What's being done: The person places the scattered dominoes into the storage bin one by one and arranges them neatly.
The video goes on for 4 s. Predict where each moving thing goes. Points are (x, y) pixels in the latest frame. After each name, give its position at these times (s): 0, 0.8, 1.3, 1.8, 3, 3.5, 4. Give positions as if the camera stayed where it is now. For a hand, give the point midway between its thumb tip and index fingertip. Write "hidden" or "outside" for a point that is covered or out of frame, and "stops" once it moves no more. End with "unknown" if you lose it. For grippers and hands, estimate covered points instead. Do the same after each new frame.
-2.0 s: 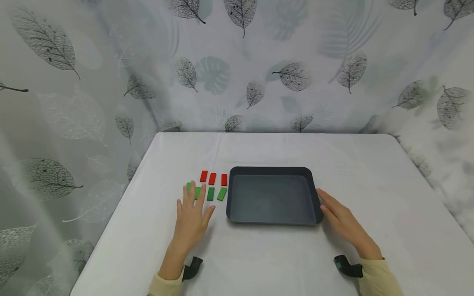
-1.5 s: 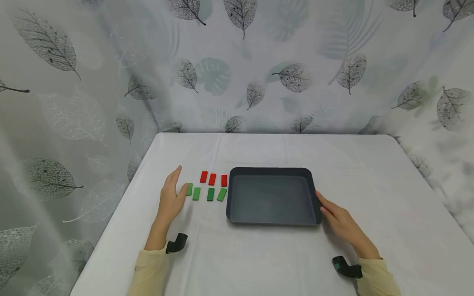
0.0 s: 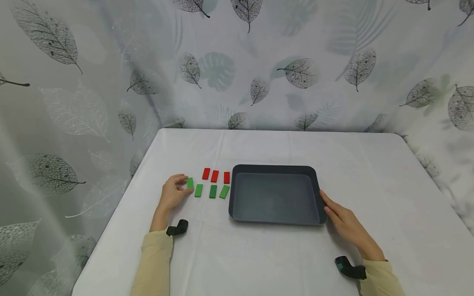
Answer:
light green domino: (190, 183) (234, 172) (279, 175) (303, 189) (313, 196) stops
left hand: (191, 184) (235, 172) (280, 175) (306, 188) (315, 196) (304, 183) (218, 171)

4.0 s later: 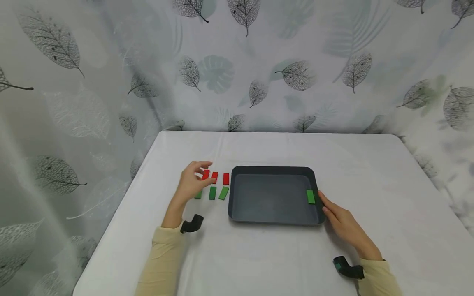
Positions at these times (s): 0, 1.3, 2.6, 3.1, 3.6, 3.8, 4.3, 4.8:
light green domino: (198, 195) (198, 191) (220, 175) (264, 179) (294, 187) (298, 190) (302, 193) (303, 196)
left hand: (217, 172) (199, 193) (222, 177) (266, 180) (295, 187) (300, 190) (304, 192) (304, 194)

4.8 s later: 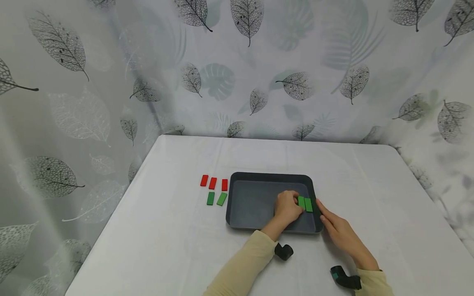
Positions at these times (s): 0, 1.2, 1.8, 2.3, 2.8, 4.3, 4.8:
dark green domino: (210, 198) (210, 198) (210, 198) (210, 198) (210, 197) (260, 183) (286, 191)
left hand: (303, 202) (301, 194) (227, 180) (212, 197) (212, 200) (263, 185) (289, 192)

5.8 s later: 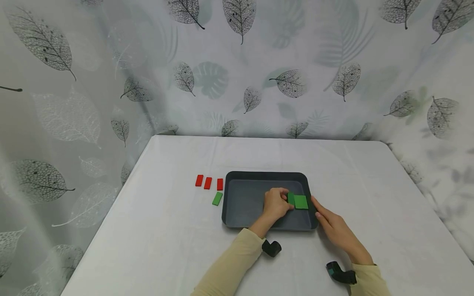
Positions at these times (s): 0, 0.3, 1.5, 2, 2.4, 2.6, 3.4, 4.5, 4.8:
light green domino: (217, 199) (217, 199) (217, 199) (217, 199) (217, 199) (217, 198) (217, 199) (228, 181) (242, 179)
left hand: (294, 199) (294, 201) (265, 173) (219, 186) (218, 197) (219, 199) (218, 199) (230, 182) (243, 180)

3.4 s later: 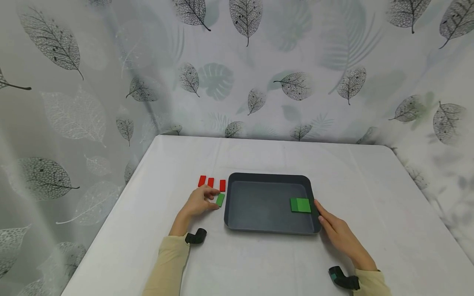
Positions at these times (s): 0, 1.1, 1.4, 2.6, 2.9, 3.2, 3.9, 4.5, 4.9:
light green domino: (220, 200) (232, 183) (246, 180) (285, 196) (287, 200) (289, 201) stops
left hand: (220, 200) (233, 183) (247, 181) (287, 197) (289, 200) (290, 202) (290, 204) (289, 197) (243, 166)

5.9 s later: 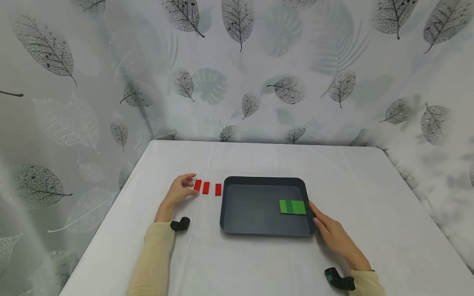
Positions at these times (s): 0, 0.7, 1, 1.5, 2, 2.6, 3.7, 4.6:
red domino: (198, 185) (198, 185) (198, 185) (196, 183) (208, 174) (248, 180) (277, 201) (276, 205)
left hand: (199, 183) (199, 185) (199, 185) (197, 183) (210, 174) (251, 181) (279, 202) (280, 206)

